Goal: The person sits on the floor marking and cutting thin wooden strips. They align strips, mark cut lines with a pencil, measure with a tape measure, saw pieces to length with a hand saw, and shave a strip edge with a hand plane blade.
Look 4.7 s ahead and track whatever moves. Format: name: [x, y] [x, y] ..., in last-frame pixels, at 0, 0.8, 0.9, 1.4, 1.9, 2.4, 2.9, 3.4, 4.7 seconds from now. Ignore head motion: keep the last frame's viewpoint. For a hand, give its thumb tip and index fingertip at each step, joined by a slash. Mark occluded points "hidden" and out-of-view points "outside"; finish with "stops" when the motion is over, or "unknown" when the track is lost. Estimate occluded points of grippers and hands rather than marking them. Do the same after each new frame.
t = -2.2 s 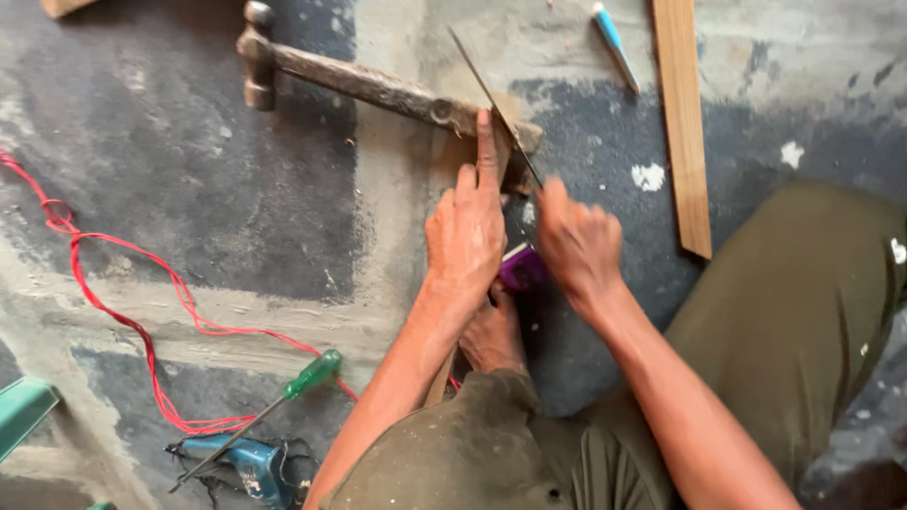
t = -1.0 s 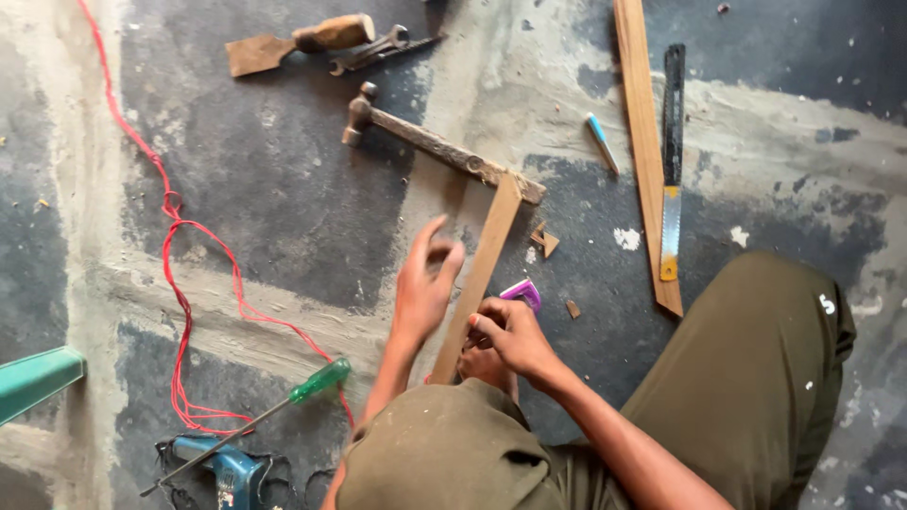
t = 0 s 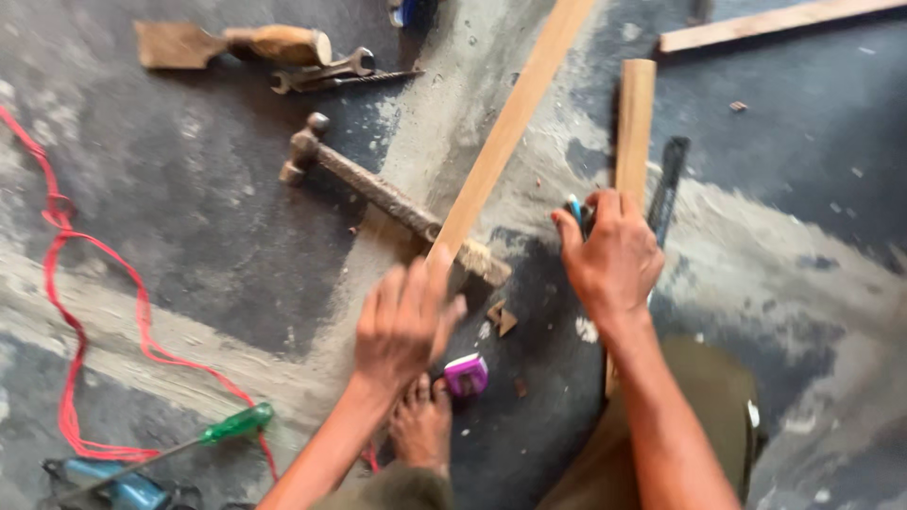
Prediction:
long wooden strip: [475, 191] [419, 311] stops
short blue pencil: [578, 213] [513, 385] [517, 415] [548, 262] [585, 83] [564, 57] [559, 57] [608, 162] [414, 295]
purple tape measure: [465, 374] [503, 401] [512, 422] outside [338, 476] [331, 475] [330, 473] [352, 434] [362, 408]
left hand: [461, 308]/[445, 257] [496, 420]/[457, 381] [499, 444]/[467, 416] outside/[356, 509] [361, 430]/[353, 428] [356, 442]/[350, 438] [346, 441]/[342, 439] [339, 425]/[336, 424] [354, 415]/[342, 422]
right hand: [576, 221]/[601, 216] [527, 401]/[516, 382] [532, 410]/[517, 391] [584, 203]/[588, 205] [544, 92]/[549, 125] [539, 52]/[543, 81] [538, 61]/[545, 82] [616, 61]/[627, 116] [425, 278]/[415, 280]

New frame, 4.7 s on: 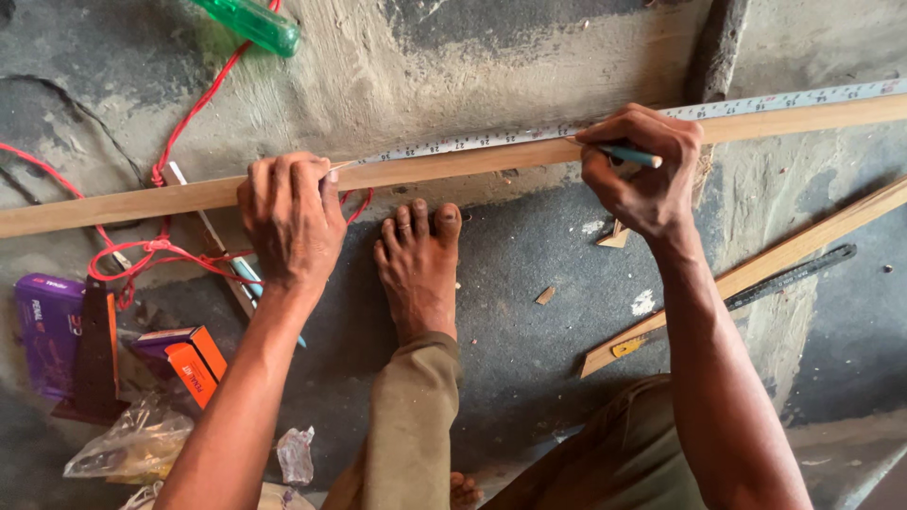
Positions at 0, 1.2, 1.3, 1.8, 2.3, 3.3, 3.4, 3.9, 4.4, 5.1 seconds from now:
short wooden strip with angled end: [765, 265] [765, 265] [765, 265] [765, 265] [765, 265] [734, 270] [733, 270] [690, 266] [561, 150] [575, 150]
short blue pencil: [621, 152] [604, 155] [604, 156] [605, 156] [603, 161] [683, 325] [686, 326] [668, 369] [578, 281] [667, 267]
purple tape measure: [326, 176] [325, 177] [325, 177] [325, 178] [324, 177] [261, 321] [286, 343] hidden hidden hidden
left hand: [334, 175]/[323, 168] [333, 177]/[319, 168] [333, 177]/[319, 168] [332, 177]/[319, 169] [332, 180]/[318, 171] [289, 293]/[282, 290] [331, 286]/[323, 277] [418, 234]/[406, 207] [564, 198]/[560, 76] [579, 181]/[569, 59]
right hand: [592, 144]/[581, 136] [582, 147]/[573, 137] [582, 147]/[573, 140] [582, 148]/[572, 140] [584, 153]/[574, 146] [657, 314]/[687, 330] [663, 318]/[684, 329] [669, 316]/[668, 301] [542, 259]/[575, 228] [656, 253]/[689, 205]

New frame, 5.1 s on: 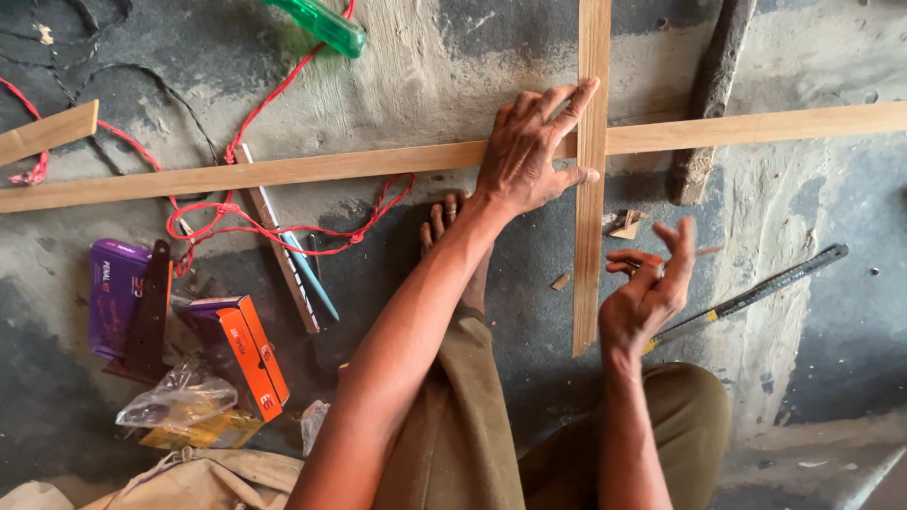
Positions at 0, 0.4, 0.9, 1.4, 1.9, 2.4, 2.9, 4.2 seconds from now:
short blue pencil: [672, 261] [640, 181] [622, 178] [615, 166] [640, 195] [611, 165] [631, 163] [568, 144]
left hand: [593, 185]/[589, 75] [596, 184]/[593, 73] [596, 189]/[589, 80] [591, 193]/[579, 80] [585, 194]/[575, 83] [589, 194]/[577, 81] [587, 190]/[574, 82] [555, 159]/[584, 78]
right hand: [662, 248]/[692, 205] [632, 202]/[647, 174] [622, 182]/[621, 174] [622, 181]/[620, 168] [634, 188]/[636, 169] [623, 191]/[619, 166] [641, 187]/[640, 163] [569, 184]/[571, 160]

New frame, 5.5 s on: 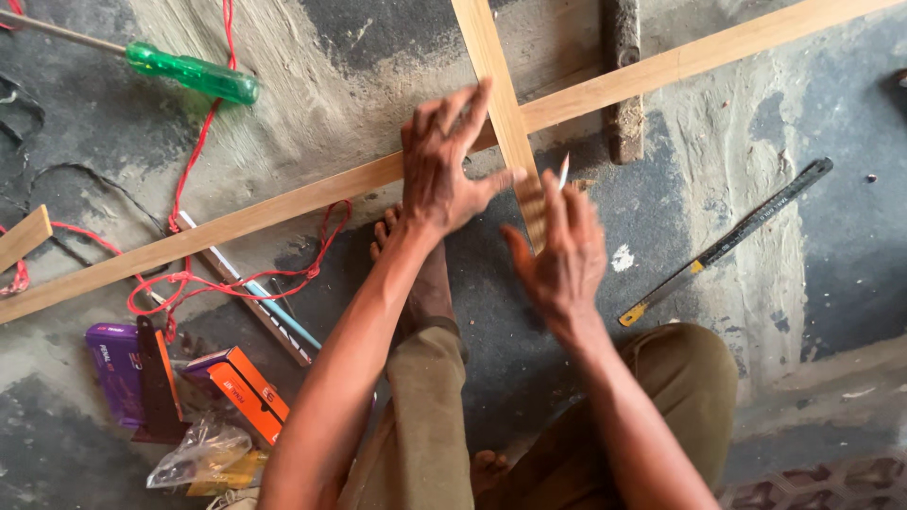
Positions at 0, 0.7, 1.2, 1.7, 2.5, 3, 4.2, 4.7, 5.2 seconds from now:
short wooden strip with angled end: [513, 142] [550, 250] stops
short blue pencil: [563, 176] [545, 286] [430, 208] [437, 229] [474, 250] [480, 270] [479, 274] [471, 262] [469, 270]
wide chisel with wooden handle: hidden hidden hidden hidden [522, 381] [514, 383] [495, 384] [512, 369] [489, 378]
left hand: [529, 180]/[480, 80] [548, 301]/[553, 274] [442, 214]/[449, 182] [434, 237]/[455, 213] [477, 264]/[487, 234] [490, 283]/[489, 255] [456, 308]/[485, 260] [473, 280]/[477, 249] [448, 300]/[477, 252]
right hand: [529, 225]/[555, 187] [534, 308]/[570, 283] outside outside [537, 359]/[529, 350] [521, 359]/[511, 347] [504, 357]/[495, 354] [519, 343]/[505, 333] [496, 354]/[485, 347]

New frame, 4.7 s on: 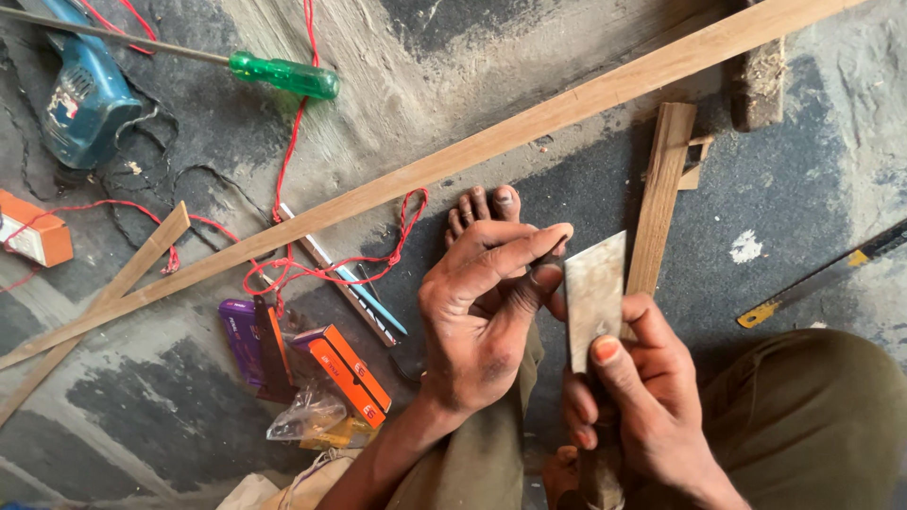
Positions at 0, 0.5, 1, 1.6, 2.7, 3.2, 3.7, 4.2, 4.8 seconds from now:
short blue pencil: [550, 252] [547, 260] [544, 256] [518, 284] [515, 272] [509, 276] [516, 282] [512, 282] [518, 272]
wide chisel with wooden handle: [598, 371] [571, 379] [584, 376] [644, 340] [650, 335] [546, 392] [549, 392] [551, 392] [559, 385]
left hand: [552, 271]/[556, 237] [524, 293]/[555, 242] [540, 271]/[547, 236] [528, 279]/[536, 257] [518, 282]/[524, 258] [496, 347]/[522, 257] [501, 340]/[525, 269] [520, 292]/[529, 259] [513, 288]/[527, 258]
right hand: [607, 343]/[592, 330] [579, 353]/[568, 344] [589, 345]/[578, 334] [642, 326]/[622, 310] [655, 320]/[634, 305] [552, 366]/[540, 355] [559, 362]/[547, 351] [568, 358]/[555, 350] [568, 359]/[556, 347]

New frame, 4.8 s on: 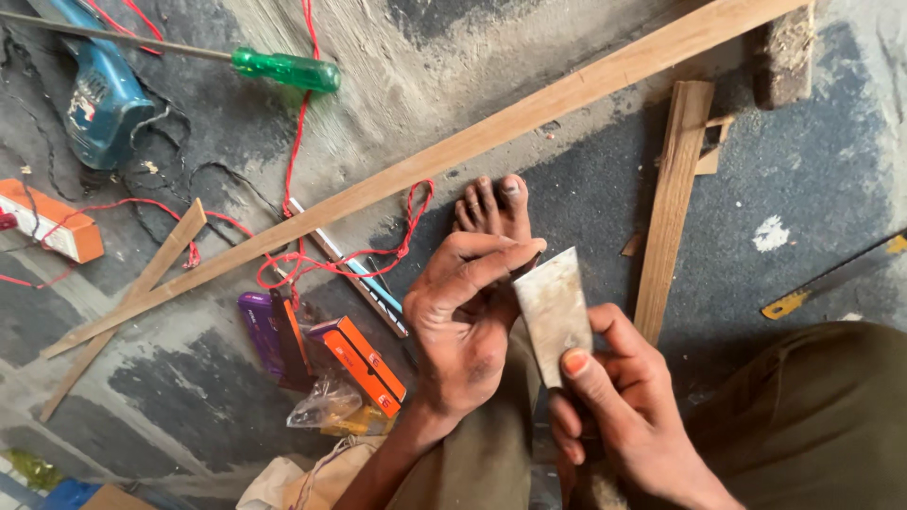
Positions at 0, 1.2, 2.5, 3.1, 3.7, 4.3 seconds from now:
long wooden strip: [453, 149] [453, 149] [453, 149] [513, 115] [430, 222] [423, 180]
short blue pencil: [522, 269] [516, 269] [535, 234] [749, 209] outside outside
wide chisel with wooden handle: [568, 382] [553, 381] outside outside hidden hidden
ball-peen hammer with wooden handle: [787, 57] [787, 57] [787, 57] [787, 57] [695, 32] [447, 146]
left hand: [520, 283]/[532, 253] [521, 290]/[523, 246] [531, 225]/[515, 205] [508, 143]/[503, 89] [406, 241]/[402, 196] [429, 195]/[414, 163]
right hand: [578, 356]/[567, 343] [561, 348]/[556, 340] [570, 206]/[562, 156] [860, 174]/outside [796, 182]/[817, 120] [629, 219]/[639, 181]

